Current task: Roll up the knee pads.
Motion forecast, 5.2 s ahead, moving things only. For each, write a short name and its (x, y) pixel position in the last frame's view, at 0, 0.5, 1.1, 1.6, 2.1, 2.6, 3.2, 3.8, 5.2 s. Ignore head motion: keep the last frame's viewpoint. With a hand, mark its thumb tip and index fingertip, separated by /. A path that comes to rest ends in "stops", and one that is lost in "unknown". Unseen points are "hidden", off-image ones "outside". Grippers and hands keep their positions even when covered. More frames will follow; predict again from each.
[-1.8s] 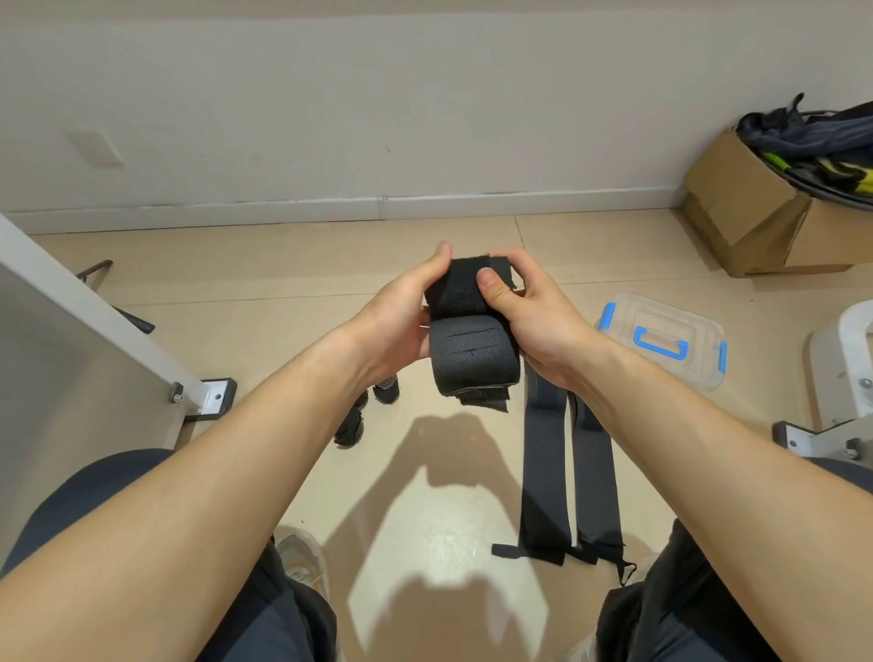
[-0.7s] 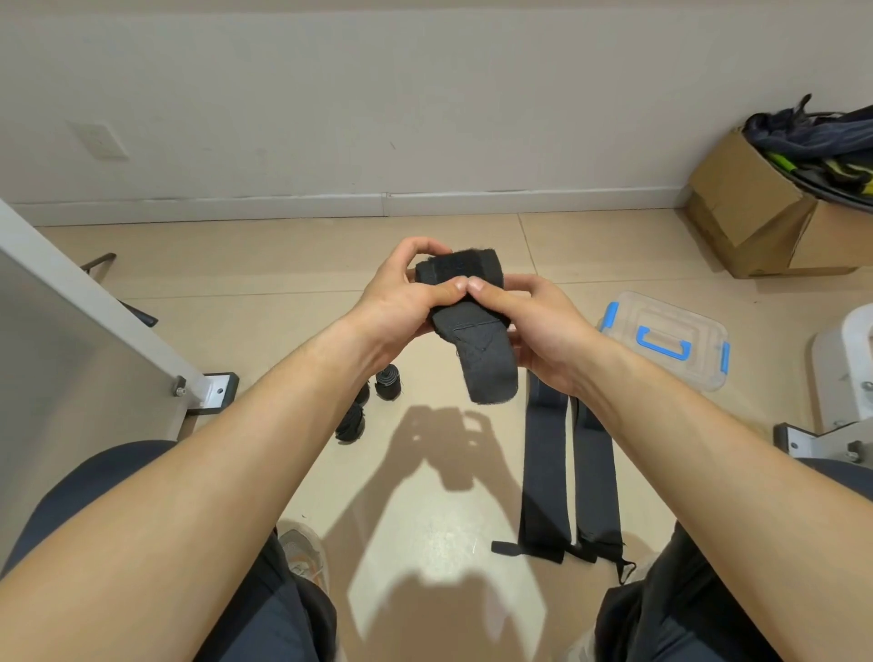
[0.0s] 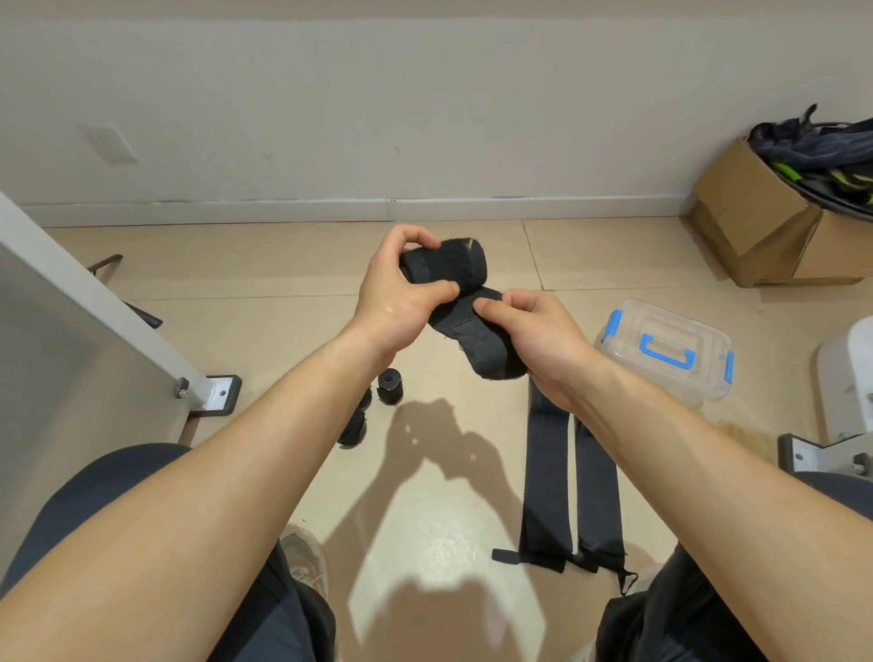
black knee wrap with rounded tab: (458, 289) (473, 305) (467, 304) (461, 281) (466, 282) (464, 292) (474, 319) (487, 309) (457, 285)
left hand: (455, 288)/(438, 248) (461, 289)/(465, 273) (465, 282)/(466, 287) (469, 283)/(454, 250) (474, 298)/(460, 261) (468, 301)/(476, 260) (460, 299)/(497, 283) (498, 294)/(501, 293) (452, 263)/(444, 259)
right hand: (468, 298)/(489, 322) (484, 293)/(477, 322) (481, 300)/(476, 324) (473, 297)/(462, 319) (487, 283)/(472, 312) (473, 305)/(495, 295) (487, 292)/(486, 286) (490, 288)/(501, 296) (468, 303)/(466, 270)

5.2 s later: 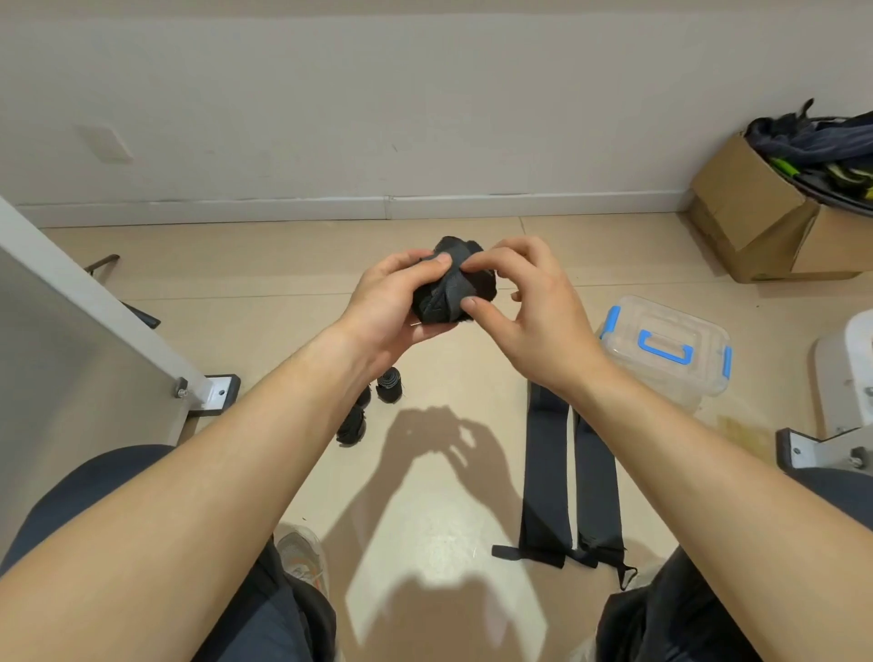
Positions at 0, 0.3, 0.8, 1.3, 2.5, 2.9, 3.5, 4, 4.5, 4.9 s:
black knee wrap with rounded tab: (454, 281) (450, 293) (460, 300) (469, 314) (398, 417) (395, 415) stops
black knee wrap with white logo: (546, 467) (546, 467) (546, 467) (546, 467) (546, 467) (546, 467) (546, 467) (546, 467) (581, 406) (591, 397)
left hand: (449, 260)/(441, 256) (455, 273)/(443, 267) (469, 283)/(453, 275) (454, 266)/(459, 287) (367, 425)/(380, 409) (377, 434)/(386, 416) (394, 444)/(401, 446) (520, 501)/(513, 494) (536, 504)/(532, 515) (532, 439)/(520, 458)
right hand: (466, 299)/(463, 267) (467, 308)/(473, 300) (465, 309)/(479, 305) (466, 281)/(467, 279) (382, 406)/(409, 405) (392, 412)/(402, 408) (433, 422)/(439, 416) (573, 490)/(574, 485) (555, 498)/(566, 500) (550, 429)/(554, 448)

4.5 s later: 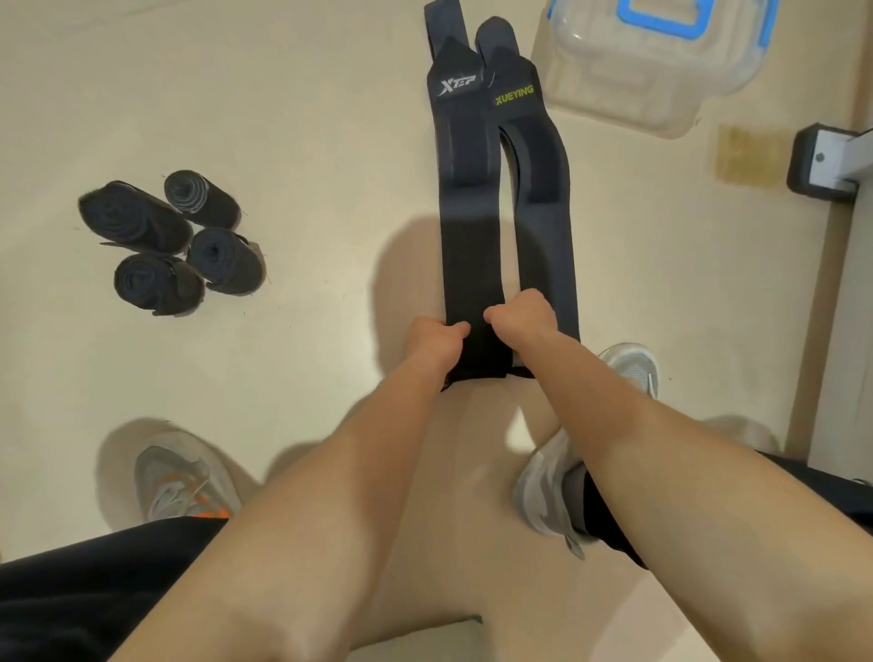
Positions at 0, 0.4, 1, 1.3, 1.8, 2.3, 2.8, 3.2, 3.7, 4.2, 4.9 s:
black knee wrap with white logo: (469, 218) (446, 203) (329, 223) (225, 188) (186, 43) (139, 116) (108, 26) (207, 86) (287, 61) (205, 84) (181, 123)
left hand: (466, 327)/(462, 343) (432, 257)/(416, 296) (123, 104)/(90, 48) unknown
right hand: (491, 311)/(506, 307) (464, 229)/(475, 257) (370, 69)/(291, 76) unknown

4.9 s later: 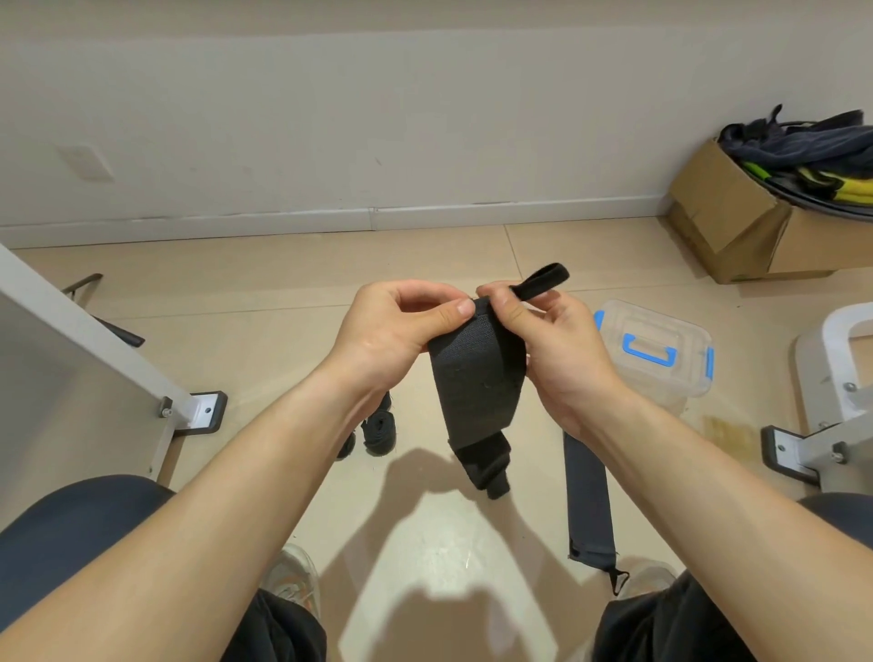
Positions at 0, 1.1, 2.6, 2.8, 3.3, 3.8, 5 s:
black knee wrap with white logo: (477, 375) (459, 381) (450, 404) (459, 397) (467, 396) (459, 397) (470, 390)
left hand: (469, 309)/(471, 307) (460, 307)/(455, 305) (461, 338)/(450, 319) (463, 343)/(454, 322) (455, 302)/(469, 335) (453, 326)/(453, 314) (462, 324)/(453, 308)
right hand: (492, 291)/(480, 294) (471, 316)/(479, 309) (466, 342)/(469, 322) (471, 305)/(449, 328) (472, 322)/(467, 315) (480, 301)/(458, 322) (483, 300)/(466, 320)

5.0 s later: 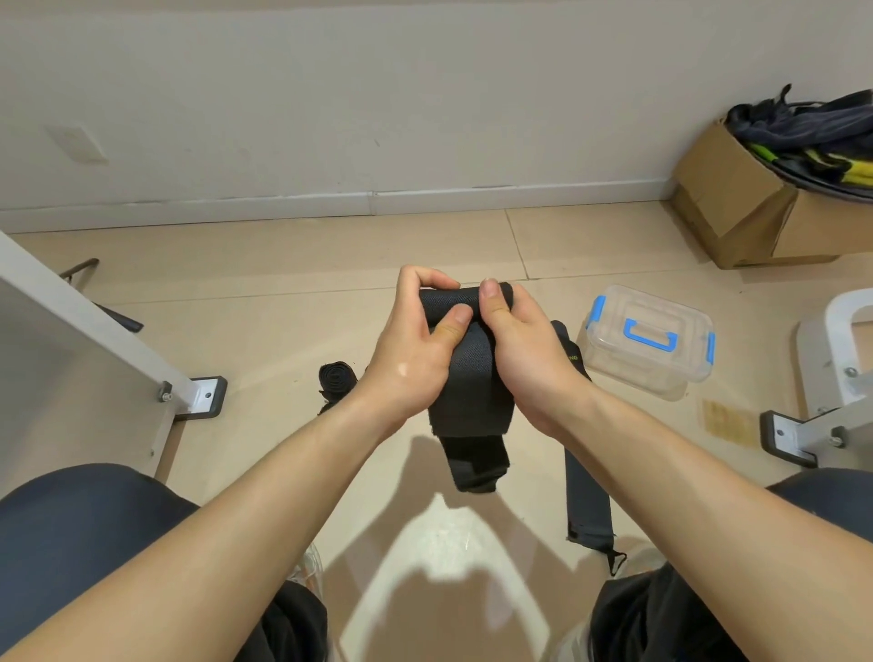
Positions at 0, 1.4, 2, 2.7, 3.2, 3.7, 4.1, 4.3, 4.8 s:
left hand: (463, 304)/(454, 288) (462, 289)/(459, 300) (473, 309)/(468, 294) (466, 309)/(458, 284) (456, 273)/(456, 293) (470, 292)/(463, 279) (457, 274)/(456, 278) (460, 287)/(454, 268) (461, 267)/(461, 288)
right hand: (484, 280)/(466, 300) (477, 297)/(469, 292) (481, 285)/(468, 302) (475, 274)/(446, 297) (462, 298)/(466, 289) (480, 272)/(450, 299) (466, 289)/(465, 285) (473, 283)/(449, 289) (467, 293)/(467, 291)

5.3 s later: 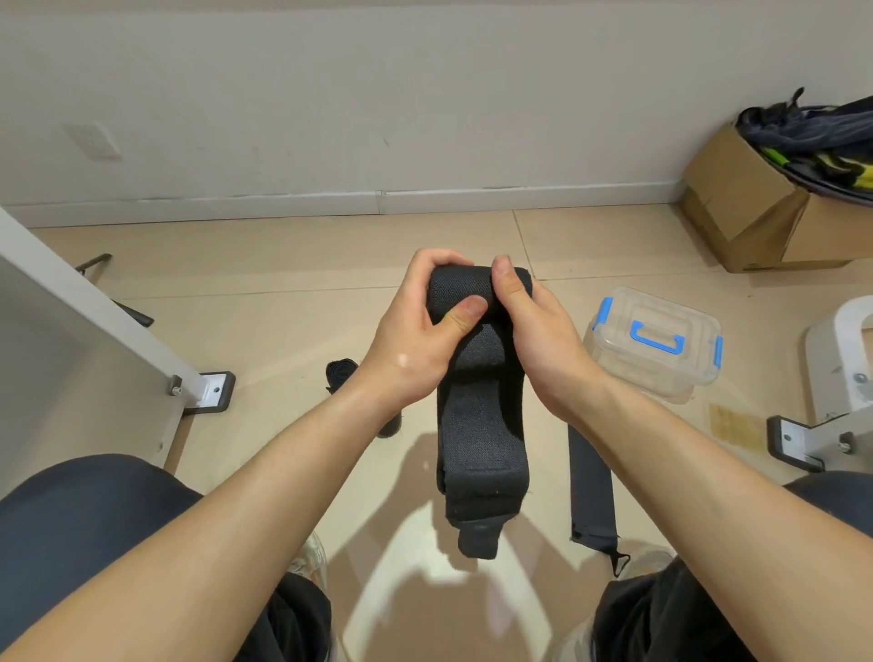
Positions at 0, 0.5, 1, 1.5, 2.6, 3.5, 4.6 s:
left hand: (480, 298)/(471, 267) (470, 276)/(465, 282) (481, 300)/(468, 273) (476, 268)/(474, 298) (467, 284)/(485, 305) (462, 277)/(484, 317) (453, 279)/(449, 307)
right hand: (493, 257)/(462, 285) (479, 291)/(473, 279) (498, 265)/(465, 291) (472, 297)/(474, 286) (476, 298)/(473, 293) (464, 310)/(468, 312) (480, 281)/(467, 307)

